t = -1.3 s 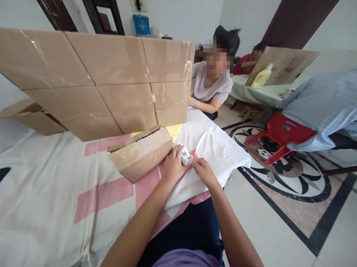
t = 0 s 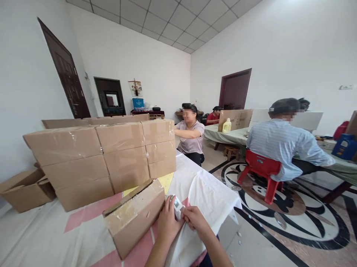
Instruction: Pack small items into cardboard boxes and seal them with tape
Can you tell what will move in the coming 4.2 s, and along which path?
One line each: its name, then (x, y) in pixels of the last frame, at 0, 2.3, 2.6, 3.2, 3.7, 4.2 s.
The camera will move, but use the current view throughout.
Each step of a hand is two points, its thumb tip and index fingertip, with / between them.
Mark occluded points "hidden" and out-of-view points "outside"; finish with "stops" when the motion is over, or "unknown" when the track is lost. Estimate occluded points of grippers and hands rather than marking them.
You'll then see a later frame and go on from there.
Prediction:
taped long cardboard box: (136, 216) (136, 216) (136, 216) (126, 217) (129, 219) (127, 221)
strip of clear tape: hidden (180, 206) (178, 215) (154, 227) (129, 208) (129, 206)
left hand: (178, 215)/(175, 196) (172, 209)/(174, 211) (176, 215)/(178, 218) (151, 216)/(152, 221) (132, 201)/(126, 209) (132, 197)/(126, 206)
right hand: (180, 208)/(182, 217) (188, 205)/(185, 206) (163, 184)/(160, 177) (153, 197)/(146, 193) (152, 196)/(148, 191) (149, 197)/(147, 195)

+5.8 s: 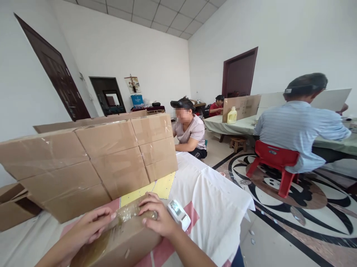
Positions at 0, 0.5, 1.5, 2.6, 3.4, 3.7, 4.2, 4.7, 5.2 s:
taped long cardboard box: (120, 239) (119, 238) (131, 225) (124, 237) (127, 230) (120, 236) (117, 239) (117, 240) (120, 240)
strip of clear tape: (115, 222) (112, 225) (110, 220) (108, 223) (107, 224) (99, 225) (94, 231) (104, 226) (111, 224)
left hand: (118, 213)/(112, 223) (119, 220)/(109, 230) (109, 215)/(106, 223) (110, 213)/(103, 229) (109, 217)/(106, 228) (98, 219)/(103, 220) (95, 222)/(95, 225) (101, 218)/(104, 221) (111, 217)/(106, 228)

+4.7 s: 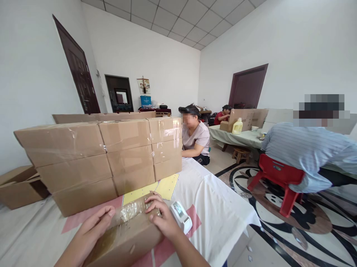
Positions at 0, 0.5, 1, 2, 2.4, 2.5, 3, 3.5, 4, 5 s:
taped long cardboard box: (127, 234) (130, 234) (123, 236) (127, 232) (129, 230) (130, 229) (134, 225) (134, 226) (135, 225) (134, 219)
strip of clear tape: (116, 218) (123, 217) (120, 211) (134, 212) (136, 210) (136, 209) (134, 208) (134, 210) (135, 211) hidden
left hand: (115, 210)/(115, 213) (124, 210)/(117, 221) (123, 207)/(115, 217) (135, 212)/(130, 219) (134, 213)/(129, 220) (133, 212)/(129, 220) (134, 210)/(127, 209) (133, 213)/(132, 217) (130, 214)/(130, 220) (88, 232)/(86, 237)

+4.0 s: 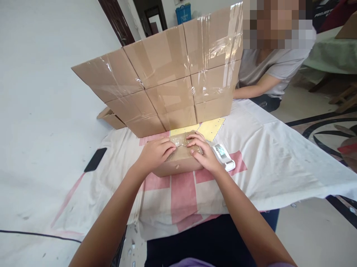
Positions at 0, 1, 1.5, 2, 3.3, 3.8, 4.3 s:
taped long cardboard box: (177, 156) (165, 148) (160, 144) (155, 140) (169, 156) (167, 158) (164, 163)
small purple box cutter: hidden hidden (126, 127) (118, 136) (188, 162) (185, 161) (179, 171)
left hand: (173, 147)/(174, 151) (144, 151)/(144, 153) (132, 129)/(131, 127) (120, 132)/(118, 135) (156, 143)/(153, 137) (158, 143)/(155, 138) (175, 174)/(159, 162)

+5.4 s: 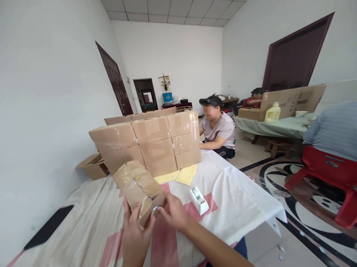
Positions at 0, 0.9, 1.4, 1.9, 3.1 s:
taped long cardboard box: (139, 191) (211, 149) (201, 149) hidden hidden
left hand: (154, 211)/(141, 201) (213, 157)/(206, 151) (129, 184)/(131, 186) (112, 195)/(115, 197) (91, 166)/(93, 170)
right hand: (160, 207)/(161, 199) (219, 164)/(220, 159) (196, 160)/(203, 166) (98, 185)/(94, 180) (107, 169)/(113, 163)

